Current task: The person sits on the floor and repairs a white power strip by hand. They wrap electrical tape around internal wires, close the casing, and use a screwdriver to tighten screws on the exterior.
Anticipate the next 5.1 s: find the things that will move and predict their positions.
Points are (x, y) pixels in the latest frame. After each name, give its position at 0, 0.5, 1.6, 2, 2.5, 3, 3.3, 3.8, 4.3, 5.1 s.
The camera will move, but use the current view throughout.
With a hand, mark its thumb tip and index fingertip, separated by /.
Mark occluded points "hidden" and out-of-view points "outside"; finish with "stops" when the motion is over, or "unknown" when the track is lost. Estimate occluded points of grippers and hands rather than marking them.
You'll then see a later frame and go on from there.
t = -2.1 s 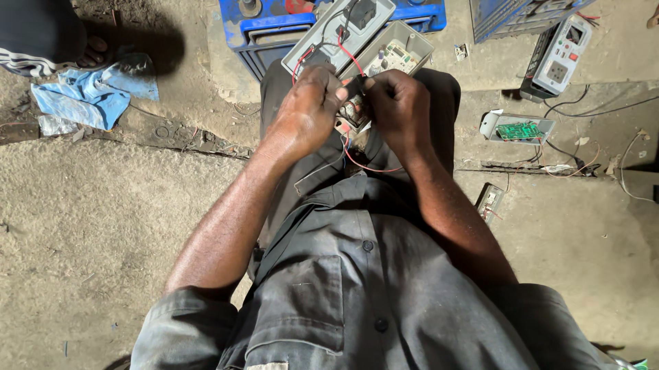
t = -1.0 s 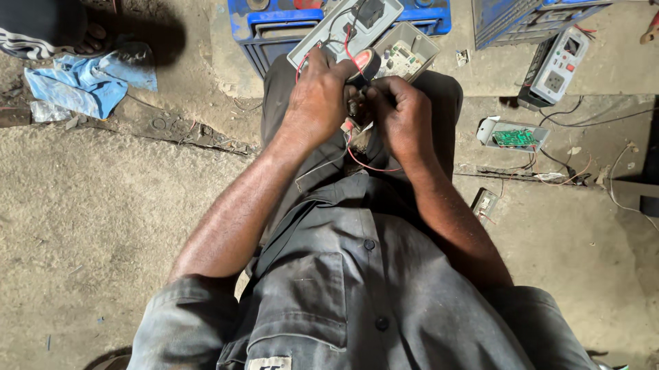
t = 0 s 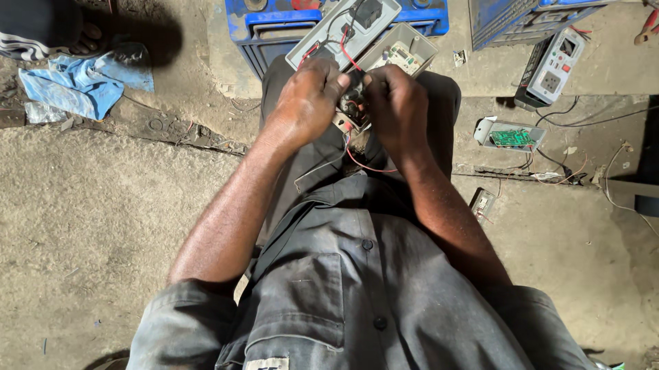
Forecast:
black electrical tape roll: (350, 81) (371, 51) (374, 65) (375, 55) (348, 77) (361, 65) (374, 58) (366, 61) (348, 72) (341, 95)
left hand: (346, 77)/(333, 82) (363, 62)/(354, 57) (356, 79)/(357, 72) (360, 63)/(339, 63) (355, 90)/(340, 72) (354, 82)/(359, 71) (367, 70)/(358, 56) (355, 81)/(356, 66) (360, 97)/(339, 70) (346, 115)/(342, 99)
right hand: (368, 76)/(370, 84) (357, 88)/(366, 88) (367, 84)/(373, 83) (361, 86)/(369, 87) (363, 81)/(364, 84) (369, 79)/(372, 83) (365, 90)/(367, 87) (371, 82)/(370, 83) (364, 77)/(367, 67) (365, 72)/(370, 71)

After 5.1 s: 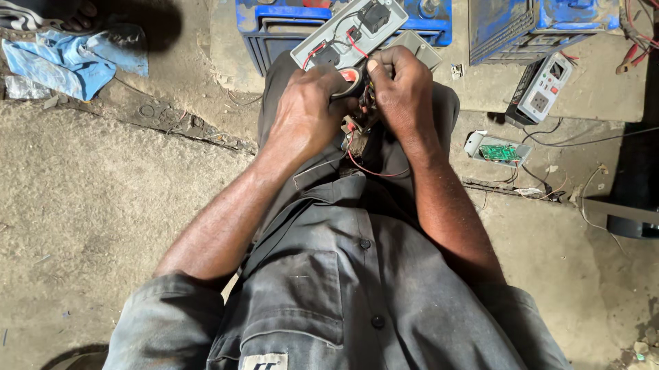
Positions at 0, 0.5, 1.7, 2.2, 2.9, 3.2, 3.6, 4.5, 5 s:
black electrical tape roll: (347, 81) (344, 81) (349, 85) (349, 87) (344, 92) (345, 91) (349, 92) (398, 82) (366, 85)
left hand: (351, 103)/(347, 86) (342, 106)/(340, 83) (350, 110)/(343, 89) (347, 112)/(342, 90) (343, 116)/(337, 95) (345, 114)/(340, 96) (351, 115)/(341, 97) (391, 110)/(379, 90) (377, 88)/(358, 64)
right hand: (372, 61)/(377, 61) (368, 56)/(365, 52) (365, 67)/(363, 67) (364, 69)/(366, 70) (368, 72)/(360, 70) (367, 72)/(364, 71) (364, 73)/(368, 73) (377, 58)/(378, 64) (370, 66)/(368, 68)

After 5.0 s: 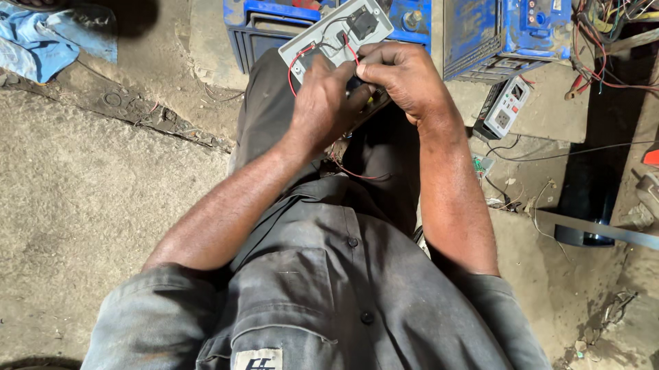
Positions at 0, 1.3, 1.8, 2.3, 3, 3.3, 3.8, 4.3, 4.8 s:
black electrical tape roll: (357, 88) (347, 103) (350, 101) (337, 104) (317, 113) (300, 109) hidden hidden hidden
white power strip socket cover: (336, 41) (336, 41) (336, 41) (336, 41) (336, 41) (336, 41) (336, 41) (390, 51) (410, 47)
left hand: (368, 91)/(352, 67) (364, 126)/(350, 84) (363, 118)/(350, 86) (345, 126)/(349, 95) (333, 97)/(337, 92) (318, 90)/(315, 83) (386, 145)/(403, 75) (353, 65)/(334, 55) (378, 54)/(370, 57)
right hand: (363, 70)/(361, 73) (356, 82)/(356, 84) (356, 74)/(356, 80) (345, 82)/(343, 83) (356, 82)/(354, 88) (354, 80)/(357, 78) (409, 109)/(400, 98) (458, 79)/(462, 81) (483, 60)/(468, 62)

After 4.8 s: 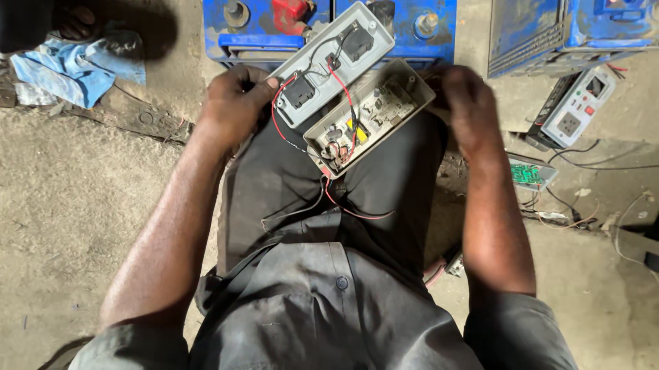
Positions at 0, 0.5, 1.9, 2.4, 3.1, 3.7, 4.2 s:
white power strip socket cover: (329, 66) (331, 80) (340, 108) (352, 100) (377, 95) (417, 105) (402, 134)
beige power strip base with circuit board: (369, 118) (363, 129) (341, 175) (347, 176) (347, 176) (350, 163) (348, 166)
left hand: (275, 82)/(272, 85) (288, 94)/(295, 93) (272, 113)/(268, 98) (286, 103)/(282, 90) (307, 111)/(292, 91) (339, 181)/(342, 170) (361, 190)/(357, 181)
right hand: (451, 73)/(438, 73) (423, 96)/(418, 98) (398, 172)/(421, 143) (468, 137)/(427, 79) (480, 116)/(430, 69) (500, 144)/(470, 88) (474, 178)/(472, 113)

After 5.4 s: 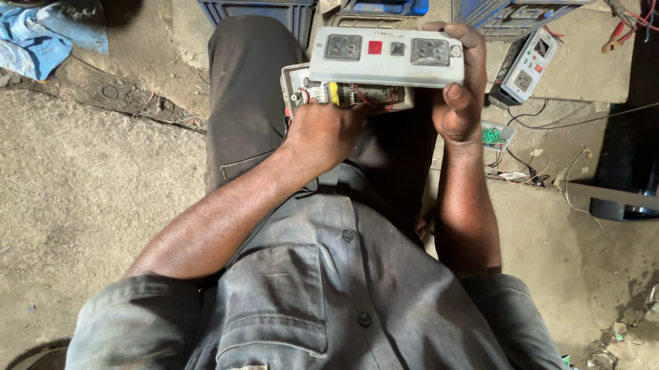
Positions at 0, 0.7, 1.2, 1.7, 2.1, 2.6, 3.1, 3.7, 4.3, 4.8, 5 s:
white power strip socket cover: (386, 57) (386, 70) (365, 83) (350, 84) (365, 82) (378, 75) (386, 63) outside outside outside outside
beige power strip base with circuit board: (347, 92) (366, 109) (367, 113) (373, 108) (378, 104) (383, 100) (391, 89) (403, 63) (399, 59) hidden hidden
left hand: (362, 125)/(364, 110) (346, 119)/(345, 23) (329, 131)/(331, 53) (315, 132)/(316, 53) (325, 130)/(333, 50) (334, 116)/(334, 40) (349, 113)/(332, 37) (406, 16)/(407, 26) (410, 11)/outside (414, 46)/outside (412, 46)/outside
right hand: (449, 90)/(450, 32) (440, 104)/(440, 42) (398, 128)/(416, 43) (377, 125)/(393, 39) (392, 115)/(407, 43) (420, 122)/(422, 105) (404, 61)/(384, 60) outside outside outside outside

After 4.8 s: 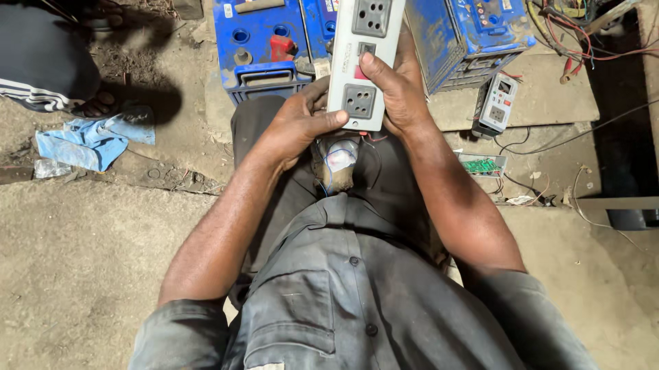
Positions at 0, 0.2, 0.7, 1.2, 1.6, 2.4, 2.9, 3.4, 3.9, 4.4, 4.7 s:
white power strip socket cover: (367, 57) (366, 51) (411, 63) (459, 112) (451, 136) (424, 125) (424, 125) (436, 146) (455, 174) (440, 146) (417, 123)
beige power strip base with circuit board: hidden hidden hidden (460, 34) hidden hidden hidden (416, 108) (440, 129) (419, 108) hidden
left hand: (346, 113)/(340, 73) (343, 114)/(339, 70) (394, 131)/(392, 88) (434, 97)/(423, 44) (426, 121)/(426, 78) (397, 135)/(397, 94) (398, 137)/(392, 97) (413, 161)/(409, 101) (427, 189)/(432, 112) (416, 165)/(413, 99) (396, 133)/(393, 99)
right hand: (365, 59)/(383, 14) (364, 55)/outside (407, 70)/(426, 14) (458, 122)/(484, 49) (460, 131)/(454, 88) (403, 153)/(449, 88) (404, 155)/(448, 90) (417, 173)/(470, 122) (427, 196)/(499, 159) (423, 174)/(474, 116) (406, 157)/(438, 88)

